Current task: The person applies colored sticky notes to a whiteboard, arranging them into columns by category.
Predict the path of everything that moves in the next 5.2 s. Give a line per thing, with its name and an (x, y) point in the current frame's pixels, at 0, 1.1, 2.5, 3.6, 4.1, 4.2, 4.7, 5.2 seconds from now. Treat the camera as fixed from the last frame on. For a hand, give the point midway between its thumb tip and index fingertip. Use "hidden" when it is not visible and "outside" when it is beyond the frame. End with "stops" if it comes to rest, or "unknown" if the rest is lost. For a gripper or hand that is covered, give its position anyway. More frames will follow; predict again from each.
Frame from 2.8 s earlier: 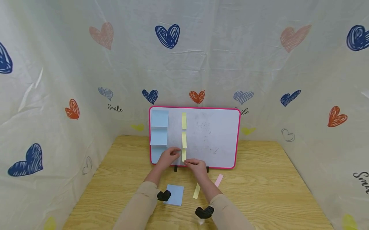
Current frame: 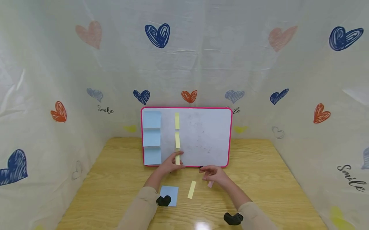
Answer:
narrow pink sticky note pad: (211, 183) (212, 182) (209, 186) (206, 191) stops
left hand: (182, 160) (201, 174) (204, 184) (204, 189) (205, 190) (205, 190) (205, 191) (205, 193)
right hand: (200, 176) (213, 183) (210, 189) (207, 194) stops

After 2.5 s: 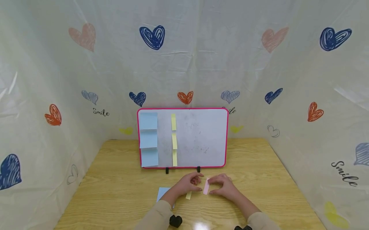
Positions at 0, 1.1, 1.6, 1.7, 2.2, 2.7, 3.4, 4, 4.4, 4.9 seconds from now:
narrow pink sticky note pad: (206, 187) (204, 192) (204, 192) (204, 192) (204, 192) (204, 193) (204, 193) (205, 194) (204, 194) (203, 197)
left hand: (202, 185) (202, 190) (203, 190) (203, 190) (203, 191) stops
right hand: (207, 190) (205, 194) (203, 194) (203, 194) (203, 193) (203, 192) (204, 190) (204, 192) (203, 196) (202, 198)

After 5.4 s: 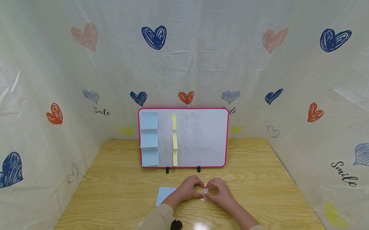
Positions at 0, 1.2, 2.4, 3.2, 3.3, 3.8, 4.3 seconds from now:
pink sticky note strip: (205, 191) (207, 185) (207, 180) (208, 177) (208, 177) (208, 175) (207, 162)
right hand: (204, 195) (206, 182) (207, 175) (208, 172) (208, 172) (208, 170) (208, 159)

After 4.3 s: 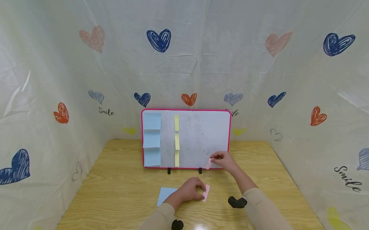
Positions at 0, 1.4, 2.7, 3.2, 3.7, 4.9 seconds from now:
pink sticky note strip: (209, 164) (196, 135) (193, 123) stops
left hand: (204, 197) (192, 157) (185, 122) (187, 122) (189, 121) (190, 121)
right hand: (210, 160) (199, 137) (191, 127) (191, 128) (191, 129) (197, 138)

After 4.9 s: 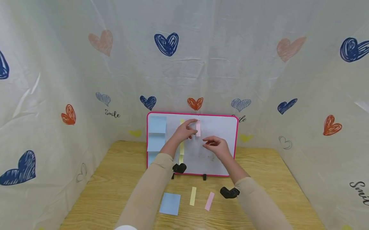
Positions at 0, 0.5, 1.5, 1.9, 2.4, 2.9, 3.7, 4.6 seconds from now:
left hand: (196, 126) (199, 127) (204, 143) (208, 155) (208, 172) (207, 186) (208, 202) (208, 202)
right hand: (202, 143) (206, 150) (214, 162) (215, 169) (216, 182) (213, 196) (211, 205) (209, 205)

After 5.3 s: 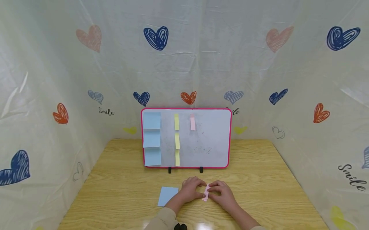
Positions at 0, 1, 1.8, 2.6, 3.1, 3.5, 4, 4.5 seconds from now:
pink sticky note strip: hidden (209, 189) (210, 185) (211, 184) (211, 184) (211, 182) (212, 181) (212, 179)
right hand: (206, 195) (208, 192) (211, 185) (210, 184) (210, 183) (211, 181) (212, 178) (213, 177)

